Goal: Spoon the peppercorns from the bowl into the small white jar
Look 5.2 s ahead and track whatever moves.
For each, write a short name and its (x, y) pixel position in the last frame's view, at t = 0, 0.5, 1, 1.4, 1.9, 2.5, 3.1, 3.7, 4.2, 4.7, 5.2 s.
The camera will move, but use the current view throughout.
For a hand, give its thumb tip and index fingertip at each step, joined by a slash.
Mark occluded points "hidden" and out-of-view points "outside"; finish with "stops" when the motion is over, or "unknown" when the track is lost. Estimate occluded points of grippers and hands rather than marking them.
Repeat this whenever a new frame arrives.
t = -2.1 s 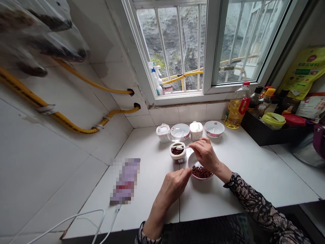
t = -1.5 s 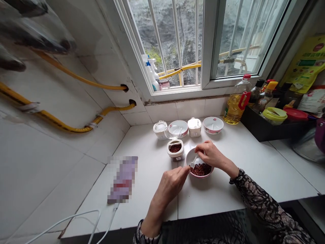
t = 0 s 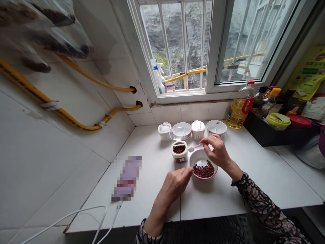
small white plastic spoon: (196, 147) (198, 162) (200, 156) (188, 143) (199, 149) (198, 162) (199, 158) (191, 142) (194, 144) (200, 161) (199, 156)
right hand: (204, 143)/(199, 145) (203, 153)/(198, 157) (206, 149)/(203, 150) (198, 143)/(194, 142) (206, 142)/(202, 145) (203, 154)/(199, 158) (205, 150)/(201, 153) (200, 141)/(197, 140) (204, 141)/(199, 142) (205, 152)/(202, 156) (206, 148)/(203, 151)

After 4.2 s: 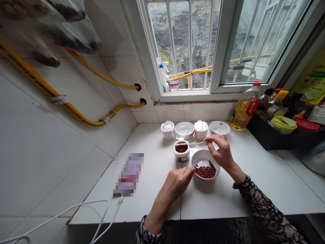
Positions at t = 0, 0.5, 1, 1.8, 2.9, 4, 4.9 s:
small white plastic spoon: (197, 144) (202, 161) (202, 156) (198, 145) (200, 160) (190, 142) (199, 161)
left hand: (191, 171)/(193, 173) (193, 172)/(194, 172) (193, 174)/(195, 172) (195, 175)/(195, 172) stops
right hand: (207, 142)/(202, 142) (207, 153)/(204, 157) (208, 149)/(206, 151) (205, 140)/(205, 142) (205, 152)/(201, 156) (200, 140)/(198, 140) (204, 152)/(200, 156)

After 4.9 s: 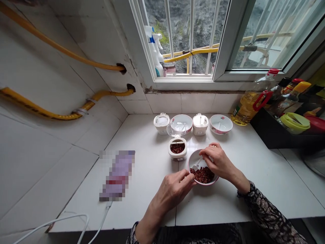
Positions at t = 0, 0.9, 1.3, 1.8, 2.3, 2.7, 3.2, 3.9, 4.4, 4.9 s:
small white plastic spoon: (198, 163) (200, 157) (198, 151) (188, 145) (198, 162) (201, 160) (201, 159) (186, 147) (204, 155) (199, 161)
right hand: (204, 153)/(199, 157) (208, 148)/(205, 149) (206, 144)/(204, 145) (203, 145)/(197, 146) (205, 154)/(200, 158) (209, 152)/(205, 154) (210, 150)/(206, 152) (198, 148)/(192, 149) (211, 147)/(205, 149) (207, 151)/(202, 154)

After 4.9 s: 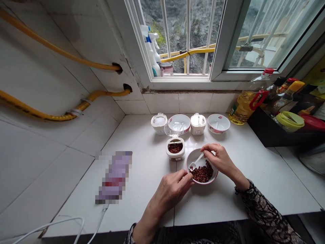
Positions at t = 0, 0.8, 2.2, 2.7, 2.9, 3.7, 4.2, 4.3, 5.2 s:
small white plastic spoon: (197, 161) (192, 147) (200, 160) (200, 157) (198, 153) (199, 151) (196, 162) (198, 161) (190, 143)
right hand: (205, 150)/(200, 153) (202, 142)/(199, 142) (208, 150)/(203, 154) (208, 149)/(204, 151) (206, 144)/(203, 146) (208, 143)/(204, 146) (203, 153)/(199, 157) (205, 152)/(200, 155) (201, 141)/(198, 141)

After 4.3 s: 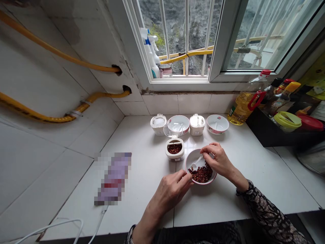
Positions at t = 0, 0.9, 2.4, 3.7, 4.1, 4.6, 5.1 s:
small white plastic spoon: (197, 161) (189, 144) (199, 159) (193, 148) (198, 160) (200, 159) (194, 151)
right hand: (204, 152)/(199, 155) (200, 141)/(198, 141) (207, 149)/(203, 152) (205, 143)/(201, 145) (204, 152)/(200, 156) (208, 149)/(204, 152) (204, 144)/(201, 145)

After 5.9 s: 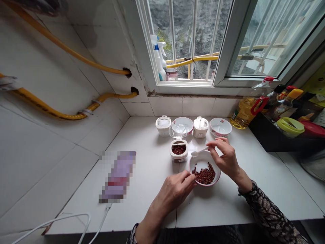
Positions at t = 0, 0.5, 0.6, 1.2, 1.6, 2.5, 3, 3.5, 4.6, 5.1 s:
small white plastic spoon: (200, 151) (199, 163) (199, 164) (201, 160) (195, 147) (200, 162) (201, 163) (203, 154) (204, 153) (207, 154)
left hand: (194, 181)/(194, 180) (194, 181)/(194, 180) (195, 182)/(194, 179) (195, 182)/(194, 180) (195, 181)/(194, 180) (196, 182)/(195, 180) (195, 182)/(194, 180) (198, 184)/(195, 177) (195, 179)/(195, 175) (197, 171)/(193, 171)
right hand: (210, 146)/(205, 147) (206, 155)/(201, 158) (206, 155)/(202, 158) (209, 151)/(206, 153) (206, 142)/(203, 142) (206, 153)/(202, 156) (208, 152)/(204, 154) (211, 146)/(209, 146) (213, 145)/(210, 146) (215, 145)/(212, 145)

